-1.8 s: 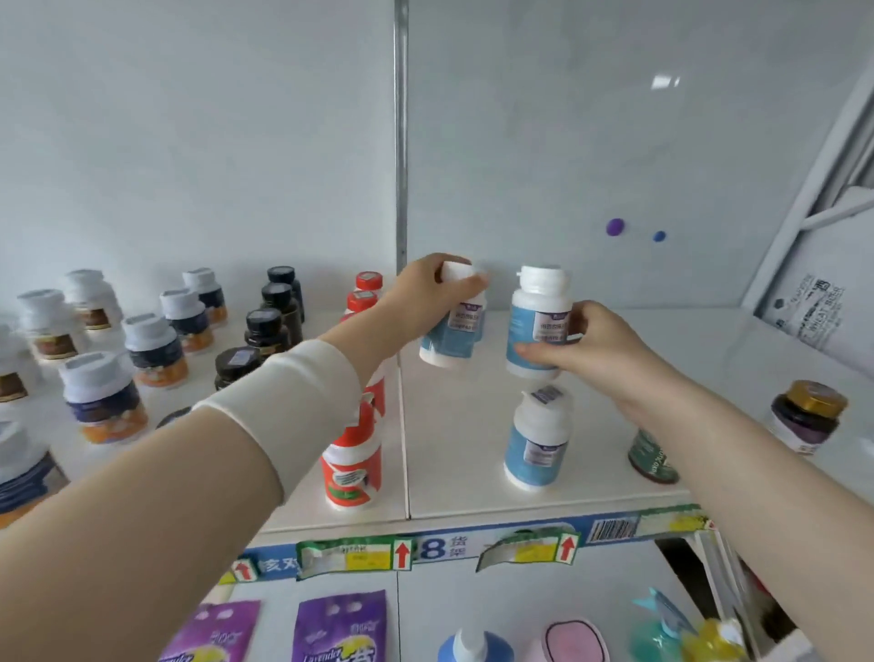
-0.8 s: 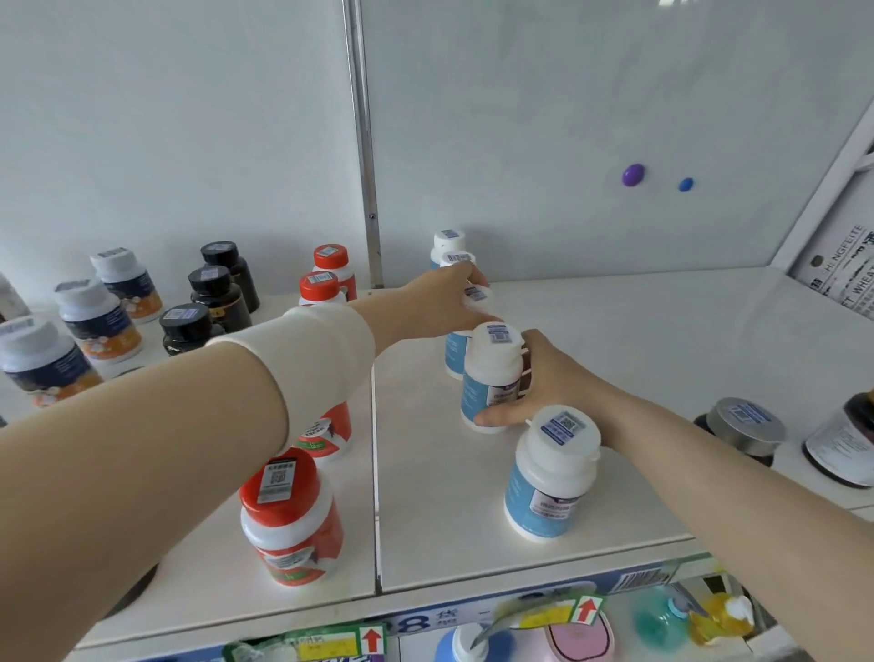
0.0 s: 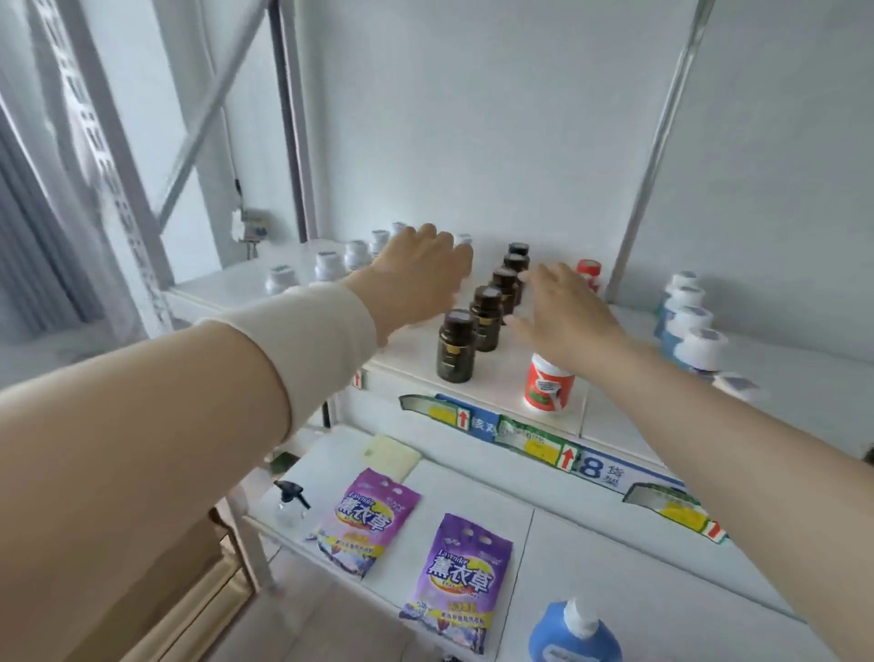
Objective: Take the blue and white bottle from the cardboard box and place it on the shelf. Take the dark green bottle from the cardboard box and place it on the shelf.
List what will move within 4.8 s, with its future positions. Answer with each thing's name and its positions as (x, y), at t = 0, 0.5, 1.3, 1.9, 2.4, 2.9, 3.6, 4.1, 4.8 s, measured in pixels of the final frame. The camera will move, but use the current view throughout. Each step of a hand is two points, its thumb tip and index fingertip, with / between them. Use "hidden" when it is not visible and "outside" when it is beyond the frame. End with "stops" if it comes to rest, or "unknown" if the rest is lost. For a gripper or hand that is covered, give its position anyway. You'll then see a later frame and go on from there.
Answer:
dark green bottle with silver cap: hidden (83, 615) (83, 615) (94, 632) outside (7, 407) (541, 342) (831, 319) (783, 335)
dark green bottle with silver cap: hidden (109, 592) (109, 592) (122, 601) (81, 485) (82, 422) (625, 457) outside (807, 361)
left hand: (451, 277)/(456, 248) (14, 398)/(18, 371) (65, 610)/(50, 625) (84, 607)/(75, 624) outside (11, 374)/(24, 381) (578, 289)/(590, 322) outside/(858, 281) (817, 326)/(794, 318)
right hand: (506, 311)/(524, 276) (101, 390)/(116, 357) (97, 578)/(106, 559) (111, 604)/(109, 591) (64, 492)/(85, 477) (79, 419)/(68, 424) (603, 468)/(584, 426) outside (792, 362)/(817, 344)

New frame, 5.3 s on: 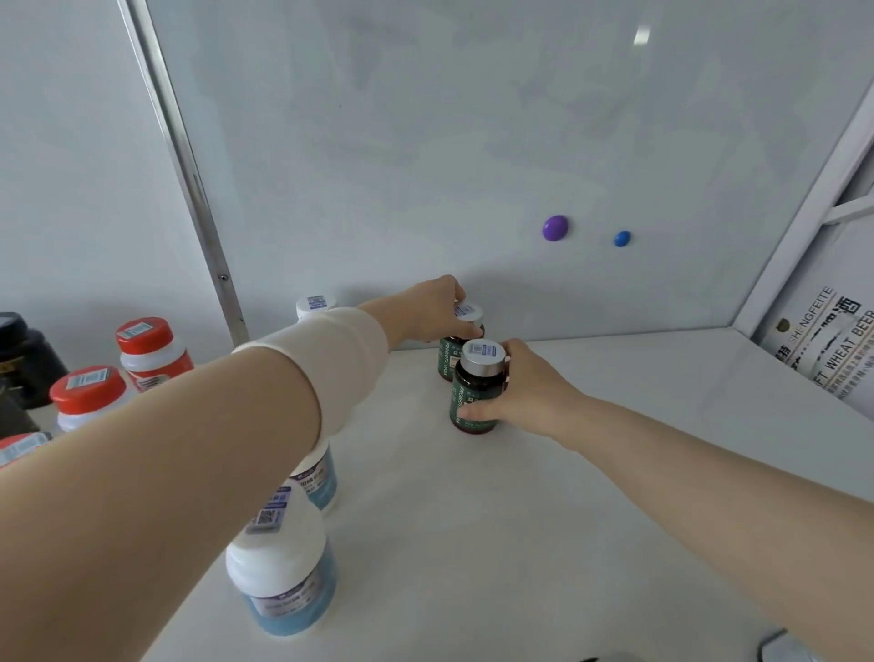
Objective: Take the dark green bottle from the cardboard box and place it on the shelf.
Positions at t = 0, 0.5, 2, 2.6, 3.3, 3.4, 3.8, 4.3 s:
dark green bottle with silver cap: (478, 388) (503, 469) stops
left hand: (480, 330)/(462, 298) (334, 334)/(336, 275) unknown
right hand: (456, 409)/(482, 357) (440, 369)/(452, 279) unknown

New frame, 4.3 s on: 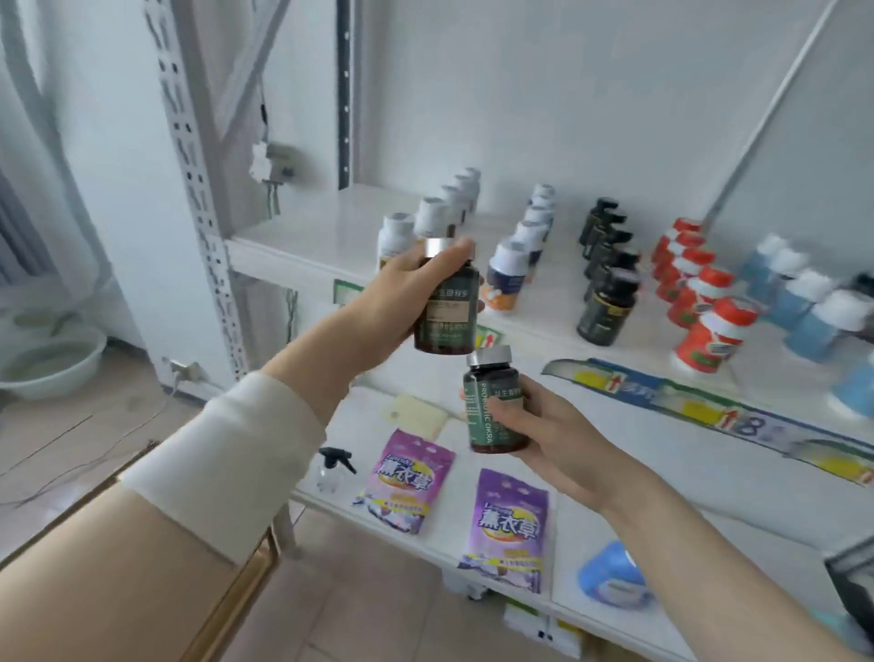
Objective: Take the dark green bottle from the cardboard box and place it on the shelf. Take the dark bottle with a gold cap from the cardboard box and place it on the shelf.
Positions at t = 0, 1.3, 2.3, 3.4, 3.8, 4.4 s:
dark green bottle with silver cap: (447, 298) outside outside stops
dark green bottle with silver cap: (493, 400) outside outside hidden hidden hidden
left hand: (469, 242)/(478, 266) outside outside (96, 509)/(80, 484) (131, 545)/(117, 544) (191, 556)/(178, 570)
right hand: (486, 407)/(471, 383) outside outside (210, 446)/(204, 415) (204, 478)/(196, 468) (218, 523)/(211, 513)

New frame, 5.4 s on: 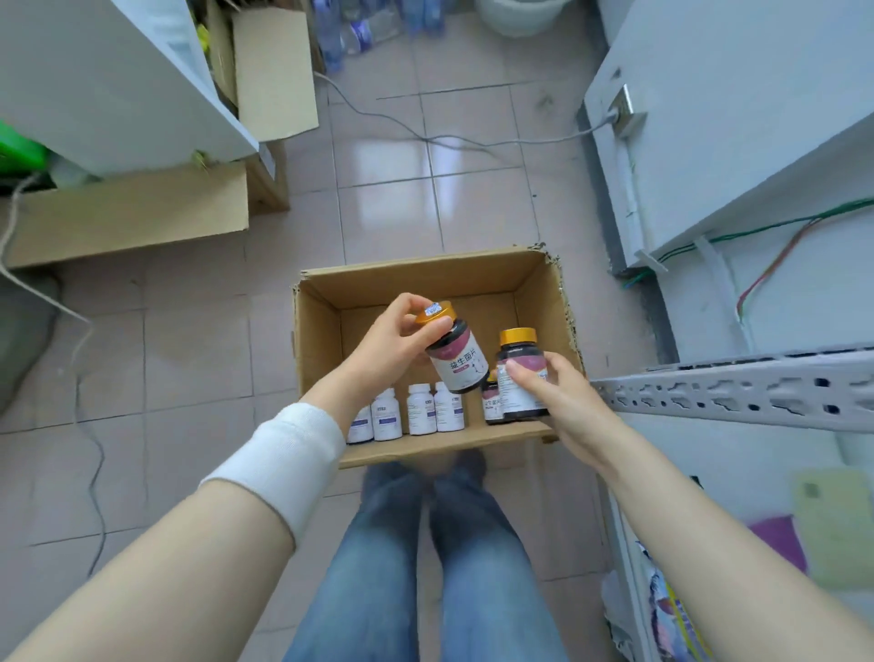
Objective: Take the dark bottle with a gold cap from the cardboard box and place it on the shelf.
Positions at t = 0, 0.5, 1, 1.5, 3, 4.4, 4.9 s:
dark bottle with gold cap: (522, 373) outside hidden hidden hidden hidden hidden
right hand: (499, 362)/(514, 351) outside unknown

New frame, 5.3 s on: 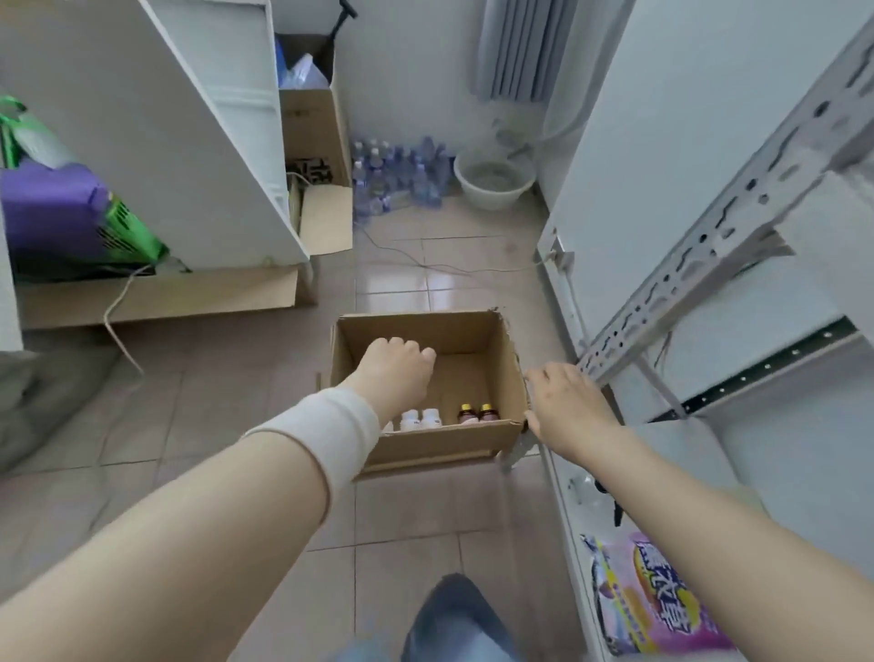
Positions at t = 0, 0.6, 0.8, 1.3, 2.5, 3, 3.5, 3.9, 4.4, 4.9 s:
dark bottle with gold cap: (467, 414) (467, 414) (467, 414) (447, 390) (444, 283) hidden hidden hidden hidden hidden
dark bottle with gold cap: (489, 412) (489, 412) (489, 412) (473, 393) (518, 357) hidden hidden hidden hidden hidden
left hand: (425, 373)/(422, 354) (450, 403)/(441, 395) (466, 403)/(457, 399) (448, 383)/(439, 382) (480, 260)/(474, 269) unknown
right hand: (525, 404)/(528, 371) (489, 401)/(489, 388) (483, 416)/(484, 402) (470, 410)/(474, 383) (506, 369)/(521, 356) unknown

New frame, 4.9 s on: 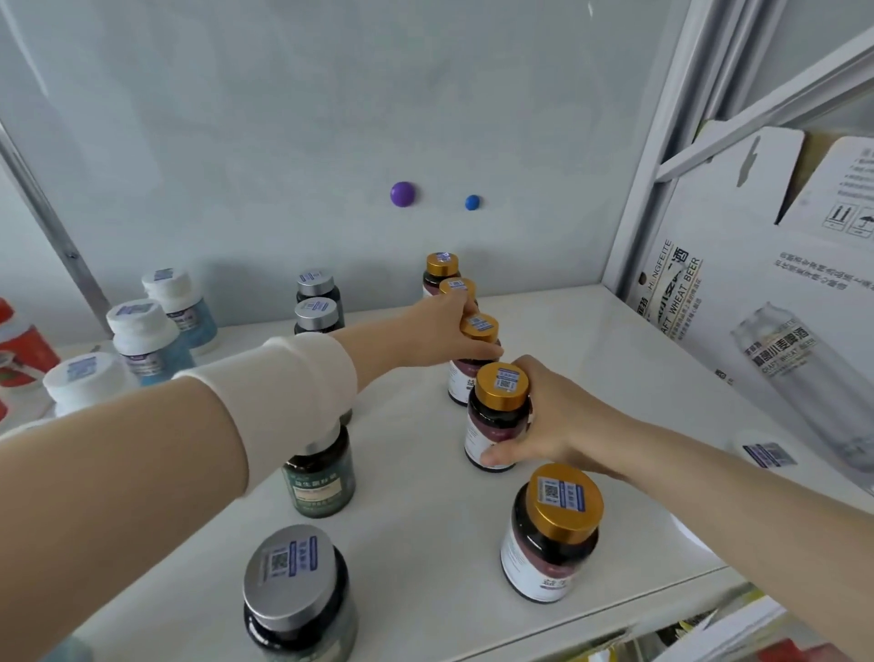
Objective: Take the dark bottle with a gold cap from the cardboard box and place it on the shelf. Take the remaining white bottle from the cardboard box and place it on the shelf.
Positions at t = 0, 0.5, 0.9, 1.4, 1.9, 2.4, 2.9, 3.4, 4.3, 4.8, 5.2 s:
left hand: (504, 345)/(479, 318) (448, 321)/(427, 271) outside unknown
right hand: (472, 457)/(484, 377) (496, 395)/(513, 310) (49, 538)/(95, 382) unknown

